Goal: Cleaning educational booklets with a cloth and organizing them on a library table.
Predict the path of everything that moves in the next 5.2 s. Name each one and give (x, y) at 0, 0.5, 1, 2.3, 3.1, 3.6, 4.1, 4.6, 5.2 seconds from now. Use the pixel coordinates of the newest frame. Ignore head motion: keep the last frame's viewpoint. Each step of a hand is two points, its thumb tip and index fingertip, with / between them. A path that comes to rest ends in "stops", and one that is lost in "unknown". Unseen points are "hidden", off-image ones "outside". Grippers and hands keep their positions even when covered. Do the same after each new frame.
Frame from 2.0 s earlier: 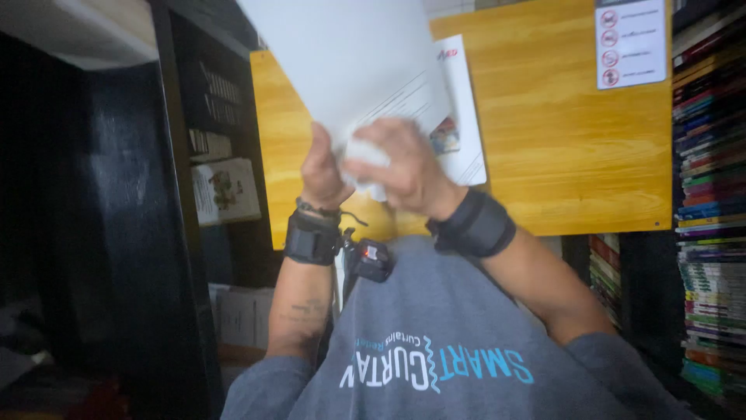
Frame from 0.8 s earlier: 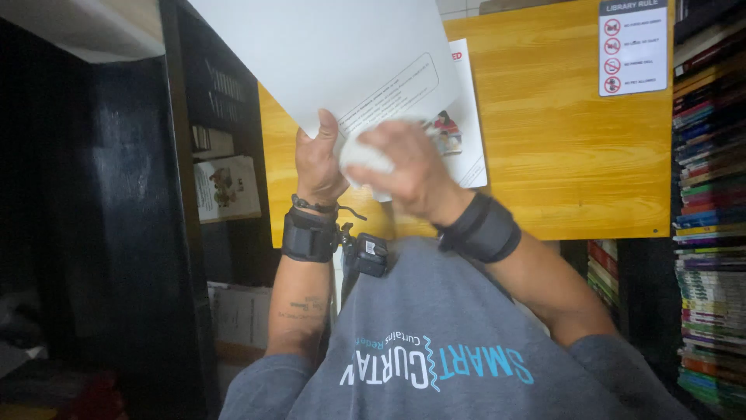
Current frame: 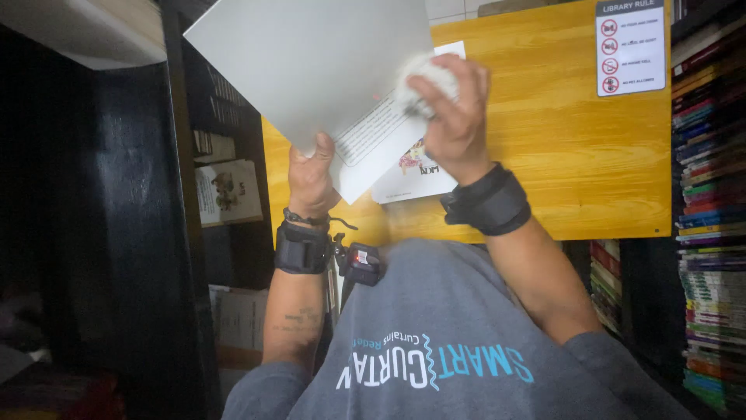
white Music booklet: (321, 58) (302, 62) (264, 95) (394, 120) (417, 108) (421, 111) (420, 109) (423, 115) (427, 123)
crumpled grey-white cloth: (424, 84) (430, 80) (418, 96) (468, 152) stops
left hand: (323, 135)/(337, 107) (313, 136)/(322, 108) (280, 160)/(289, 136) (388, 176)/(386, 115) (413, 170)/(409, 100) (417, 171)/(417, 100) (416, 170)/(415, 99) (417, 172)/(417, 102) (410, 167)/(417, 106)
right hand: (433, 114)/(408, 84) (440, 118)/(410, 84) (418, 103)/(419, 68) (394, 153)/(409, 112) (418, 140)/(431, 103) (422, 140)/(436, 102) (422, 139)/(433, 101) (423, 143)/(436, 107) (432, 148)/(444, 109)

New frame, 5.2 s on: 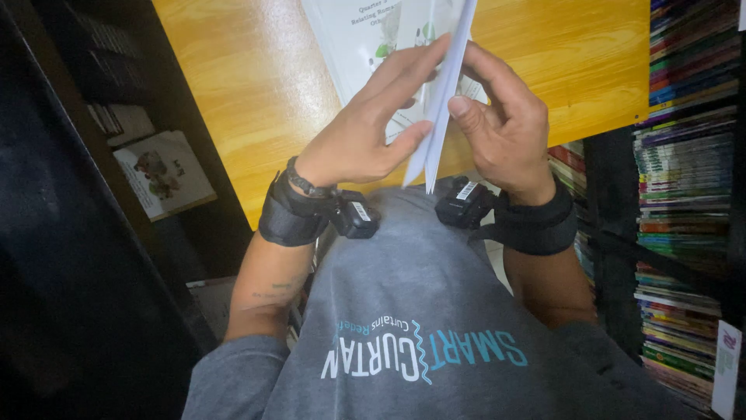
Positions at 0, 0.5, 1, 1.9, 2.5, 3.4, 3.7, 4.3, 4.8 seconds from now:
white Music booklet: (445, 70) (374, 39) (332, 29) (337, 24) (339, 25) (346, 34) (336, 31) (330, 18) (319, 18)
left hand: (427, 131)/(436, 50) (253, 120)/(241, 64) (218, 139)/(188, 104) (222, 153)/(180, 113) (213, 142)/(170, 97) (219, 138)/(180, 84) (211, 141)/(171, 85) (216, 148)/(184, 102) (222, 155)/(191, 108)
right hand: (452, 102)/(463, 46) (530, 69)/(522, 43) (514, 49)/(505, 33) (526, 23)/outside (523, 43)/(512, 19) (535, 63)/(529, 31) (532, 63)/(529, 29) (538, 60)/(535, 25) (522, 66)/(517, 30)

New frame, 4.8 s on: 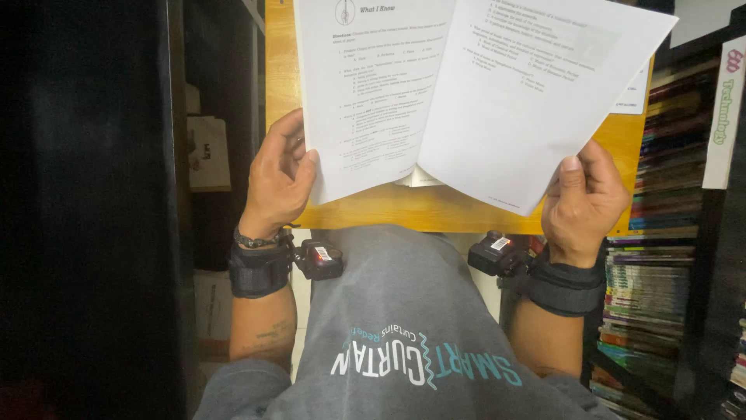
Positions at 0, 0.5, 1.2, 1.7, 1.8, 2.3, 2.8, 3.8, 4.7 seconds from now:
white Music booklet: (436, 79) (428, 67) (453, 97) (382, 65) (360, 70) (205, 66) outside outside outside
left hand: (315, 153)/(308, 111) (322, 153)/(318, 109) (439, 183)/(450, 113) (327, 171)/(311, 129) (302, 175)/(280, 133) (163, 155)/(103, 97) outside outside outside
right hand: (571, 156)/(572, 131) (548, 143)/(546, 118) (443, 168)/(453, 139) (493, 110)/(511, 72) (455, 118)/(463, 76) (308, 122)/(305, 81) (108, 24)/outside outside outside

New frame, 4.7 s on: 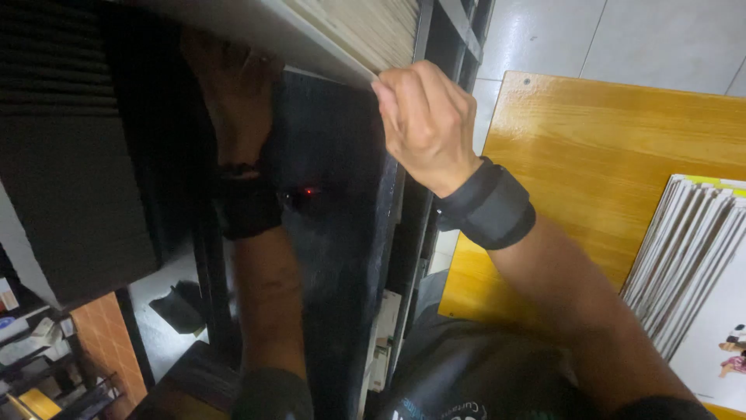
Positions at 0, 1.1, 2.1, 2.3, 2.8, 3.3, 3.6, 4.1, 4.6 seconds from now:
white Music booklet: (286, 33) (321, 36) hidden hidden hidden hidden hidden hidden hidden
crumpled grey-white cloth: outside outside outside outside (720, 257) (724, 274) outside outside outside
white Music booklet: outside outside outside outside (724, 231) (695, 251) (706, 273) outside outside
left hand: (272, 71)/(201, 33) (313, 71)/(236, 32) outside outside (719, 256)/(707, 219) (687, 279)/(667, 253) (739, 346)/(740, 316) outside outside
right hand: (383, 82)/(390, 82) (424, 118)/(436, 103) outside outside outside outside outside outside outside

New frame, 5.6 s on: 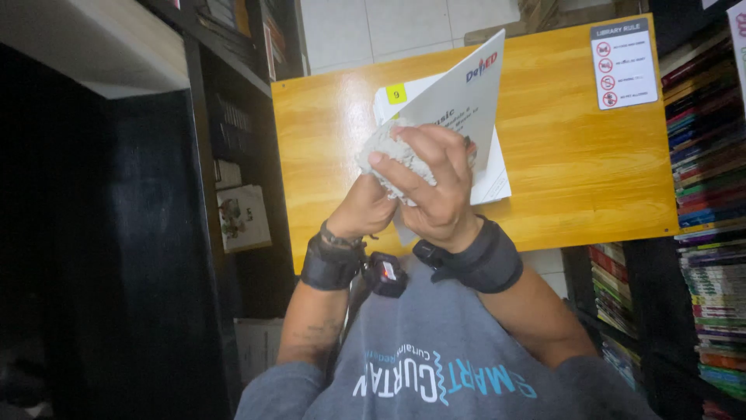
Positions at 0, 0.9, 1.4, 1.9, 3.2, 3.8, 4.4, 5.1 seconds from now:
crumpled grey-white cloth: (396, 161) (404, 156) (405, 166) (445, 124) (477, 101) (495, 83) (485, 91) (441, 133)
white Music booklet: (437, 131) (433, 131) (433, 138) (433, 139) (423, 141) (420, 144) (416, 143) (415, 139)
left hand: (407, 183)/(419, 147) (396, 176)/(404, 137) (391, 182)/(406, 143) (395, 177)/(406, 142) (390, 179)/(396, 128) (385, 179)/(390, 126) (382, 177)/(381, 128) (383, 176)/(383, 135)
right hand: (399, 186)/(383, 152) (409, 178)/(392, 141) (408, 187)/(384, 170) (440, 156)/(423, 120) (472, 124)/(463, 79) (480, 113)/(472, 70) (476, 122)/(460, 80) (442, 156)/(421, 117)

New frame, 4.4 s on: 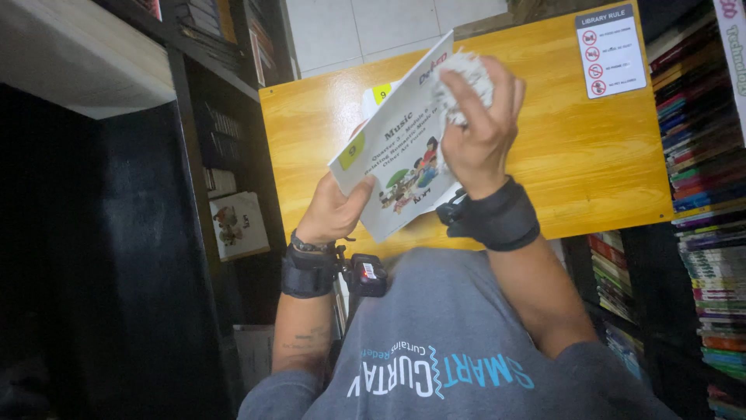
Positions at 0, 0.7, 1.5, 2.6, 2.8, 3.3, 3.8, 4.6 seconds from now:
crumpled grey-white cloth: (465, 87) (424, 131) (475, 75) (431, 118) (368, 174) (373, 167) (386, 159) (458, 99)
left hand: (368, 179)/(364, 130) (370, 178)/(367, 136) (375, 182)/(372, 140) (374, 183)/(380, 151) (379, 184)/(383, 145) (379, 184)/(384, 152) (377, 179)/(383, 144) (371, 185)/(377, 158)
right hand: (458, 118)/(439, 77) (426, 154)/(402, 117) (462, 103)/(455, 60) (417, 146)/(398, 109) (374, 195)/(348, 170) (374, 195)/(351, 162) (386, 181)/(367, 151) (454, 126)/(438, 84)

